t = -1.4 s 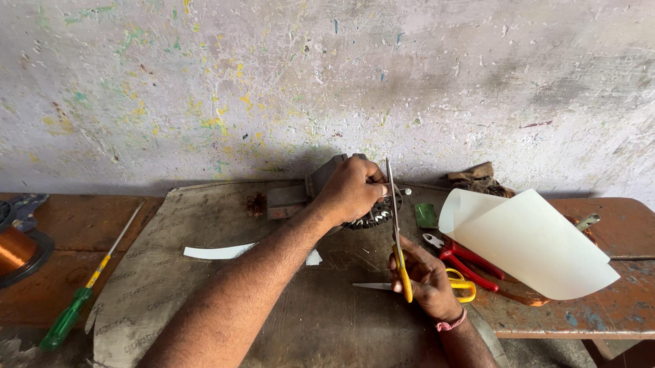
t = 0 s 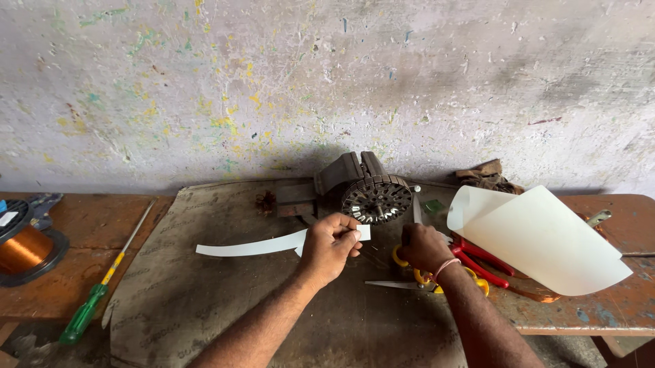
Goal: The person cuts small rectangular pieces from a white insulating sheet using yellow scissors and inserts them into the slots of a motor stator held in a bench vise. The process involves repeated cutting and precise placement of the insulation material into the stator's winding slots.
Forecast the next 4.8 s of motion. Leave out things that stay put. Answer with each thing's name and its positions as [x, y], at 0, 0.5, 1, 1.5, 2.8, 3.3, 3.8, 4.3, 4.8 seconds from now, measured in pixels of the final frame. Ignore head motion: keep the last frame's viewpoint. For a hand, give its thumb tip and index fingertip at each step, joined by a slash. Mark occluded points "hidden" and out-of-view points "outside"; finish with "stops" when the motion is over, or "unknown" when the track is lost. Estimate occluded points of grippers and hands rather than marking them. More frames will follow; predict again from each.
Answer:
yellow-handled scissors with dark steel blades: [419, 237] [395, 230] stops
small folded white insulation piece: [362, 232] [364, 245] [364, 248] [364, 253] [364, 224] [349, 197] [349, 196] [348, 195] hidden
left hand: [358, 233]/[358, 230] [357, 242]/[358, 243] [359, 248]/[359, 249] [358, 250]/[360, 251] [332, 206]/[336, 209] [334, 186]/[352, 189] [332, 188]/[350, 192] stops
right hand: [403, 250]/[407, 245] [376, 245]/[376, 241] [368, 253]/[369, 248] [370, 256]/[373, 256] [366, 230]/[368, 225] [352, 203]/[354, 198] [348, 200]/[349, 200] [346, 205]/[344, 199] [350, 198]/[353, 198]

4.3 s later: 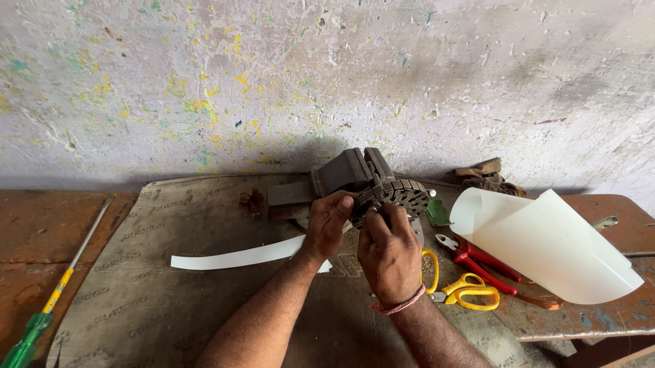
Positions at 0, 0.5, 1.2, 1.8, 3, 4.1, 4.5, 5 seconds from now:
right hand: [369, 222]/[367, 216] [374, 214]/[379, 214] [366, 217]/[375, 218] [377, 220]/[380, 215] [377, 219]/[376, 214] [379, 213]/[407, 190] [377, 216]/[401, 180] [379, 212]/[400, 180]

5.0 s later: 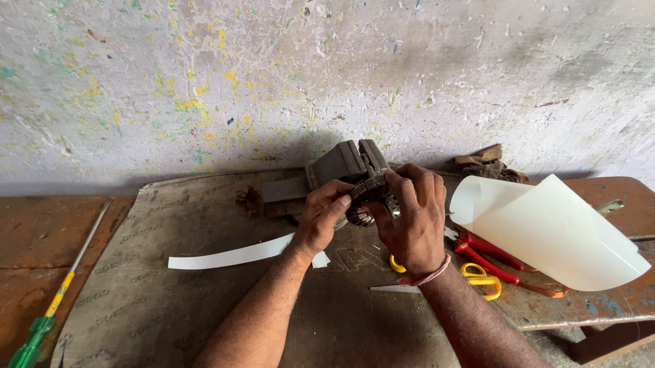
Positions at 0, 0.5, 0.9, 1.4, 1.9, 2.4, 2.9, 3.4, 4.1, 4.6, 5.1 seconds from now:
left hand: [348, 199]/[357, 196] [363, 203]/[358, 194] [367, 205]/[364, 195] [365, 210]/[359, 195] [368, 206]/[365, 196] [370, 204]/[369, 195] [369, 207]/[368, 198] [351, 201]/[354, 193] [355, 201]/[363, 195] stops
right hand: [368, 205]/[388, 171] [395, 205]/[399, 175] [419, 197]/[423, 173] [420, 197]/[427, 172] [421, 197]/[427, 172] [421, 197]/[427, 172] [421, 198]/[427, 174] [370, 231]/[377, 204] [374, 222]/[376, 202] [375, 224]/[377, 203] [374, 225]/[379, 208]

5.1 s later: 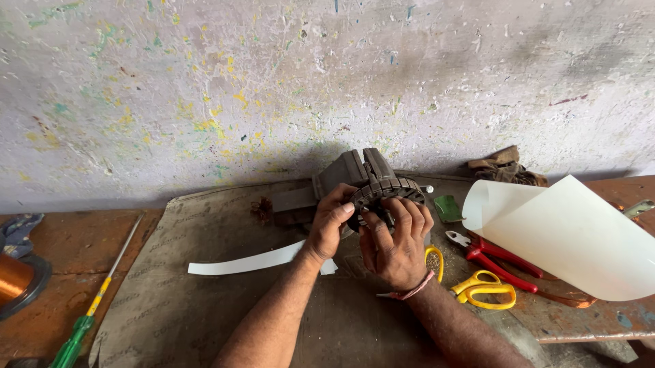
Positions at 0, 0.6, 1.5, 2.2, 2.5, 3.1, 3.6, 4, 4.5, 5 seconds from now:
small white insulation rectangle: hidden [336, 262] [372, 277] [369, 281] stops
left hand: [350, 207]/[361, 201] [334, 259]/[330, 252] [367, 274]/[369, 270] [362, 277]/[360, 248] [365, 277]/[359, 243] [365, 275]/[363, 261] stops
right hand: [366, 228]/[368, 212] [445, 199]/[457, 185] [452, 199]/[460, 188] [377, 281]/[367, 267] [375, 279]/[363, 266] [376, 277]/[368, 269] [376, 278]/[373, 272] [375, 280]/[372, 276] stops

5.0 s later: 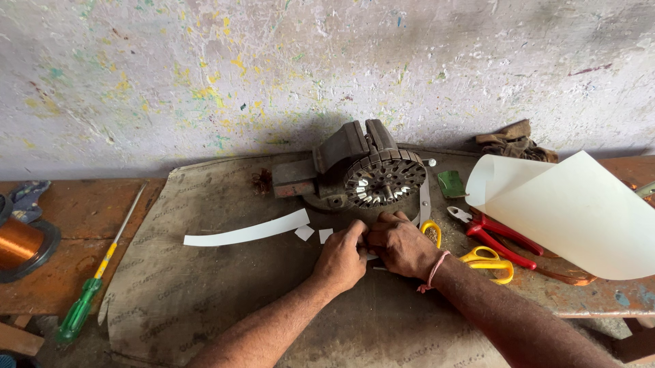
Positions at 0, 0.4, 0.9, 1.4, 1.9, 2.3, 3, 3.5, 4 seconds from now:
left hand: [364, 252]/[366, 235] [361, 252]/[365, 233] [360, 257]/[362, 248] [372, 256]/[362, 239] [365, 262]/[358, 231] [363, 268]/[360, 233] [369, 265]/[345, 221] [352, 249]/[358, 231] [350, 255]/[363, 224]
right hand: [376, 254]/[372, 251] [386, 260]/[369, 251] [395, 267]/[382, 256] [413, 273]/[397, 253] [380, 246]/[385, 241] [376, 248]/[380, 241] [385, 247]/[387, 236] [382, 258]/[370, 237] [384, 262]/[369, 233]

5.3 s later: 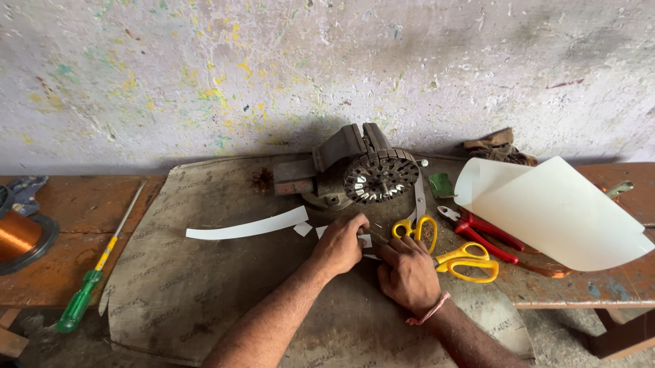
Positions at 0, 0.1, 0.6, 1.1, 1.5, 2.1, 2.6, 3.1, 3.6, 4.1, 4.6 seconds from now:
yellow-handled scissors with dark steel blades: [420, 213] [420, 213] [420, 213] [420, 213] [420, 213] [420, 213] [420, 213] [420, 213] [420, 213] [420, 213] [430, 204]
yellow-handled scissors with shiny blades: [446, 263] [446, 263] [446, 263] [446, 263] [446, 263] [446, 263] [446, 263] [446, 263] [446, 263] [461, 260] [480, 254]
left hand: [363, 244]/[364, 229] [361, 244]/[365, 227] [367, 240]/[364, 236] [366, 241]/[362, 235] [366, 241]/[362, 235] [363, 239]/[364, 235] [363, 242]/[365, 237] [357, 244]/[361, 245] stops
right hand: [384, 266]/[374, 246] [386, 264]/[376, 241] [394, 242]/[394, 233] [376, 240]/[370, 232] [376, 241]/[373, 234] [376, 240]/[373, 237] [377, 243]/[375, 240] [397, 249]/[378, 240] [398, 267]/[383, 241] [408, 244]/[395, 233] [421, 223]/[423, 221]

